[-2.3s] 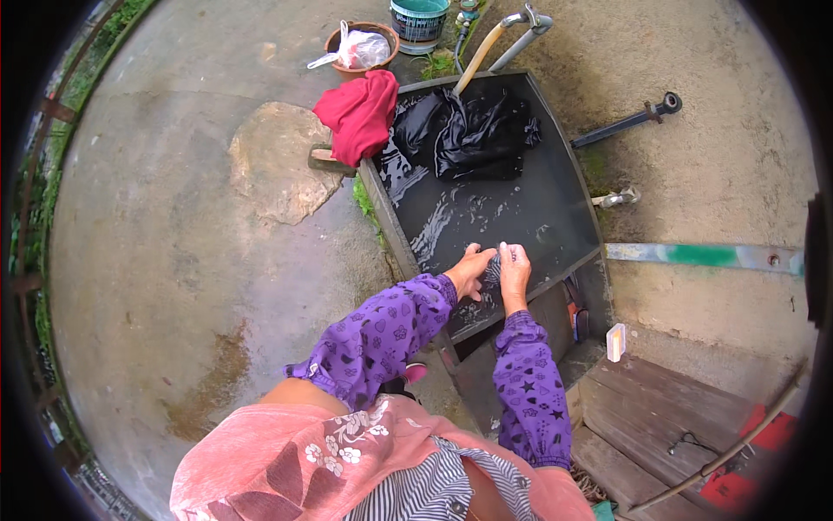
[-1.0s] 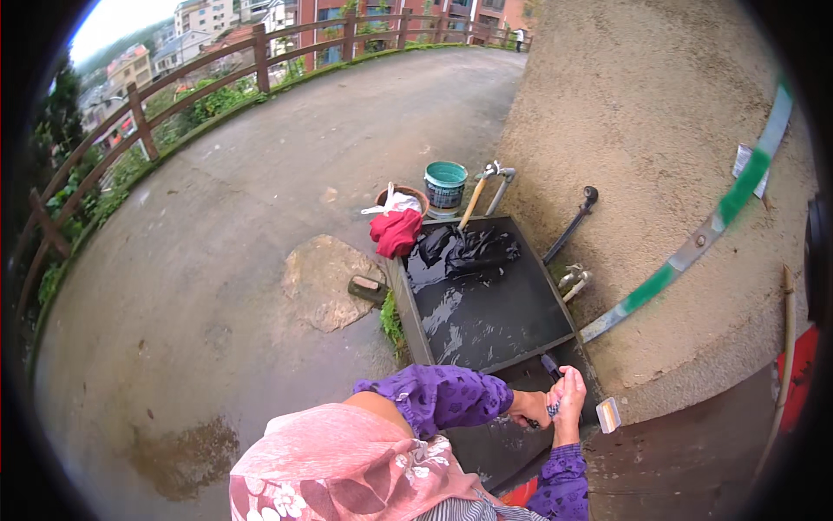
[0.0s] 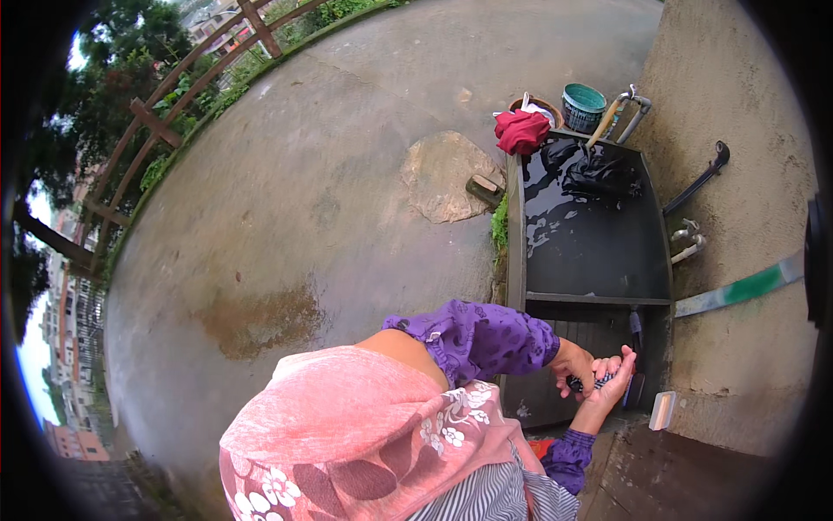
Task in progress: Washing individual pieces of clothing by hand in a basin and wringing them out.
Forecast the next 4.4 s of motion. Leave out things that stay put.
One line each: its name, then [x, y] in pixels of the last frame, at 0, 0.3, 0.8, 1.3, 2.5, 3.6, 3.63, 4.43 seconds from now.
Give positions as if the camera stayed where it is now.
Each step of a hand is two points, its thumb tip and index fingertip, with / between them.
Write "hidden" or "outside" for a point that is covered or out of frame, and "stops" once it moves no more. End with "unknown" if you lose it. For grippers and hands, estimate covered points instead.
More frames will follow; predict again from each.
small striped cloth: [588, 383] [591, 395] [580, 407] [554, 467] hidden hidden hidden hidden
black trousers: [592, 171] [592, 171] [592, 171] [592, 171] [597, 205] [595, 231] [595, 232] [617, 234]
left hand: [586, 399]/[587, 394] [576, 409]/[578, 402] [569, 418]/[579, 400] [603, 286]/[604, 278] [567, 218]/[579, 202] [569, 216]/[573, 210] [564, 223]/[568, 213] [589, 168]/[593, 168]
right hand: [636, 356]/[624, 346] [634, 364]/[621, 357] [611, 413]/[607, 406] [573, 478]/[569, 475] [591, 261]/[597, 263] [611, 272]/[617, 276] [600, 267]/[609, 273] [664, 264]/[664, 262]

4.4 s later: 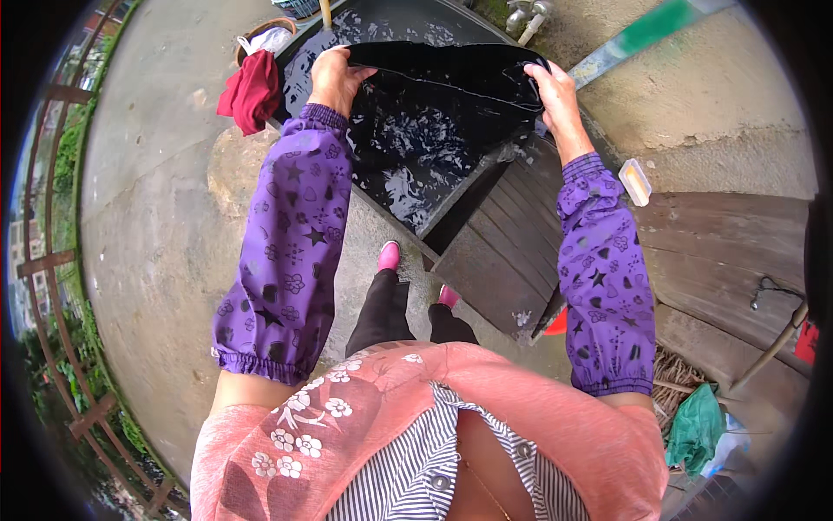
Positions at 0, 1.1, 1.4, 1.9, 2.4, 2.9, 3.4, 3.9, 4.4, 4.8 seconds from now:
black trousers: [442, 85] [426, 116] [429, 105] [435, 72] [441, 36] [409, 102] [433, 120] [474, 143] [603, 247] [676, 292]
left hand: [344, 51]/[349, 45] [408, 153]/[404, 127] [381, 102]/[383, 94] unknown
right hand: [526, 67]/[522, 62] [427, 142]/[432, 128] [462, 61]/[464, 60] unknown

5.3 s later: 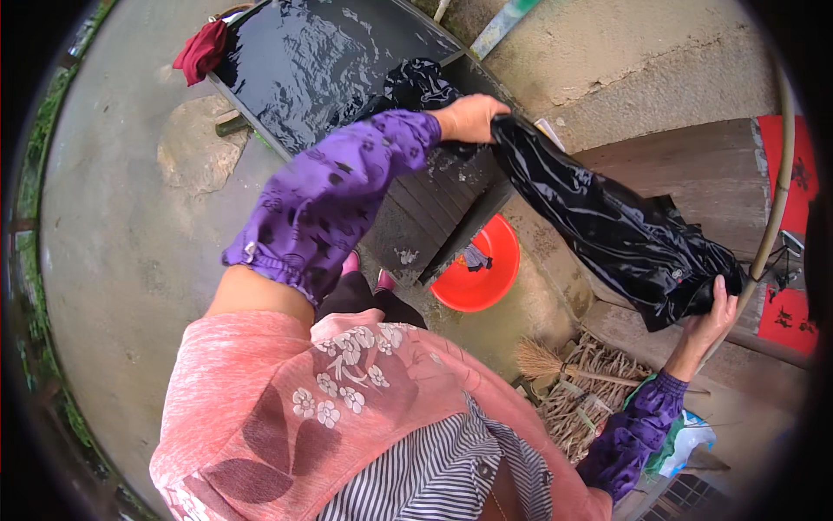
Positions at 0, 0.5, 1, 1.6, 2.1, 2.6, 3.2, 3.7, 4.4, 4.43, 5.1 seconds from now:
black trousers: [573, 202] [507, 74] [461, 80] [474, 36] [471, 159] [457, 131] [474, 147] [470, 161] [467, 177] [468, 177] [488, 126]
left hand: [502, 135]/[505, 120] outside [548, 13]/outside [388, 111]/[434, 150] [428, 104]/[447, 105] [463, 127]/[465, 113] [498, 117]/[472, 75] [500, 158]/[479, 84] [493, 158]/[485, 85] [498, 157]/[485, 80] [499, 134]/[494, 105]
right hand: [718, 281]/[726, 267] [539, 131]/[552, 125] [491, 17]/[539, 0] outside [551, 270]/[549, 250] [464, 123]/[510, 59] [520, 87]/[514, 73] [498, 107]/[501, 73] [455, 138]/[477, 74] [461, 131]/[480, 76] [480, 113]/[519, 32]

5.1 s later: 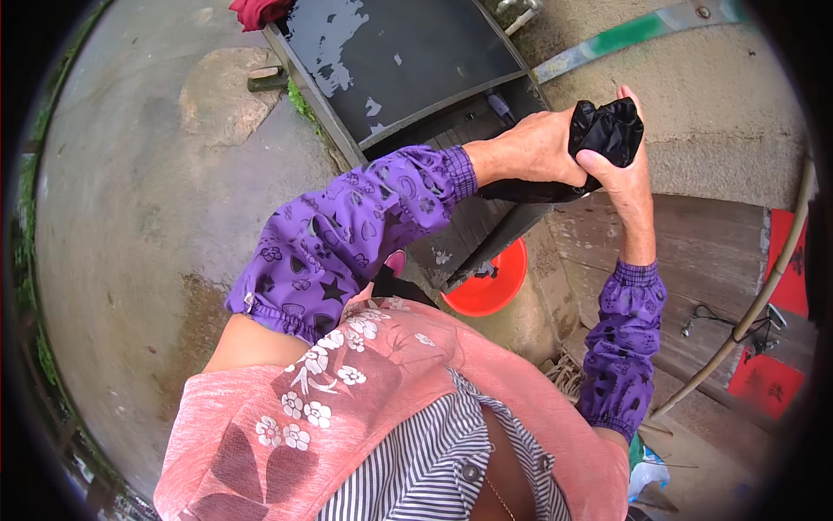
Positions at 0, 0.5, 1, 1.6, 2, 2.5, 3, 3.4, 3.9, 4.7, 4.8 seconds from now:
black trousers: [573, 163] [552, 174] [582, 172] [584, 149] [599, 160] [569, 121] [548, 119] [585, 144] [578, 184] [514, 160] [525, 160]
left hand: [580, 172]/[579, 144] [584, 174]/[589, 128] [441, 104]/[470, 134] [503, 150]/[505, 159] [481, 85]/[501, 98] [539, 176]/[551, 168] [493, 137]/[465, 125] [485, 130]/[524, 172] [523, 106]/[524, 100] [498, 241]/[523, 241] [496, 240]/[537, 231]
right hand: [577, 153]/[620, 91] [573, 124]/[588, 101] [666, 186]/[695, 141] [646, 115]/[670, 101] [683, 195]/[710, 163] [596, 96]/[602, 96] [603, 93]/[615, 94] [648, 158]/[671, 132] [670, 240]/[661, 211] [525, 126]/[541, 109] [547, 130]/[559, 119]

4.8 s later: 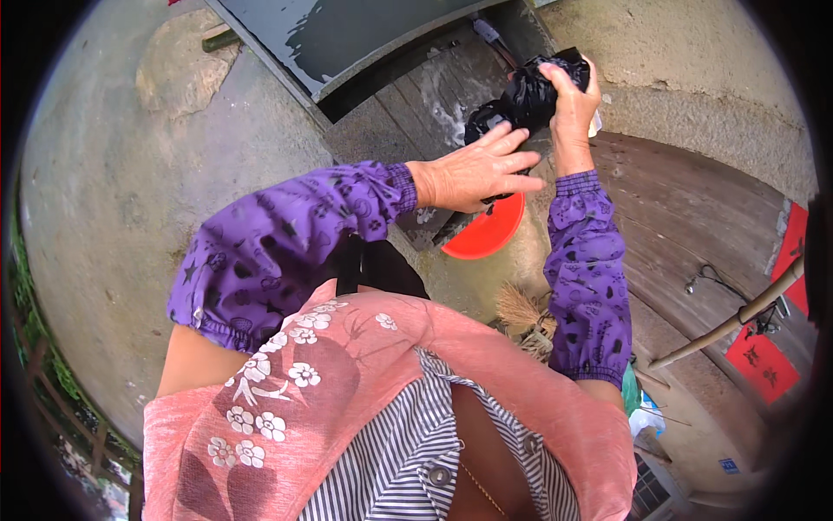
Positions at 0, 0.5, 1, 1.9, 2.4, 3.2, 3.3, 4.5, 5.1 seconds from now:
black trousers: [521, 102] [576, 129] [558, 253] [517, 169] [460, 151] [419, 180] [418, 178] [466, 163] [590, 99]
left hand: [486, 198]/[535, 190] [497, 150]/[472, 168] [538, 74]/[553, 99] [506, 186]/[529, 166] [428, 226]/[451, 207] [428, 254]/[442, 251] [439, 253]/[450, 250] [437, 195]/[449, 158] [667, 87]/[689, 73]
right hand: [548, 66]/[564, 54] [620, 119]/[662, 107] [580, 384]/[662, 363] [555, 142]/[535, 141] [469, 116]/[465, 109] [405, 159]/[414, 141] [403, 159]/[411, 141] [489, 133]/[494, 116] [500, 279]/[506, 267]

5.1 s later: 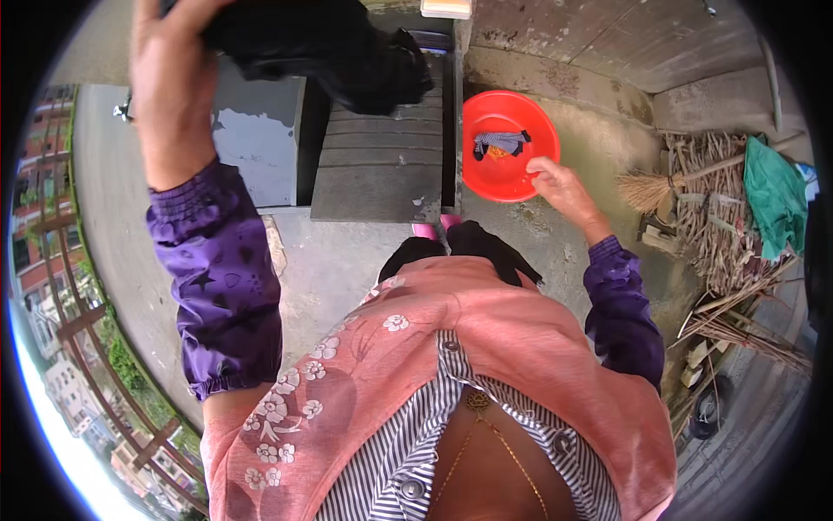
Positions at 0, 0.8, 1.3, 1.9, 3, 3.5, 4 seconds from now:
black trousers: [319, 46] [571, 120] [518, 139] [520, 117] hidden hidden hidden
red garment: [169, 210] [169, 210] [169, 210] [169, 210] [211, 110] [271, 113] [275, 110]
left hand: [272, 2]/outside [642, 42]/outside [239, 165]/[237, 157] [208, 266]/[207, 264] [134, 143]/[132, 136] [256, 155]/[249, 138] [240, 165]/[241, 160]
right hand: [537, 184]/[531, 169] [583, 40]/[607, 2] [538, 128]/[546, 120] [535, 129]/[537, 127] [197, 111]/[203, 101] [289, 122]/[282, 110] [280, 94]/[280, 89]

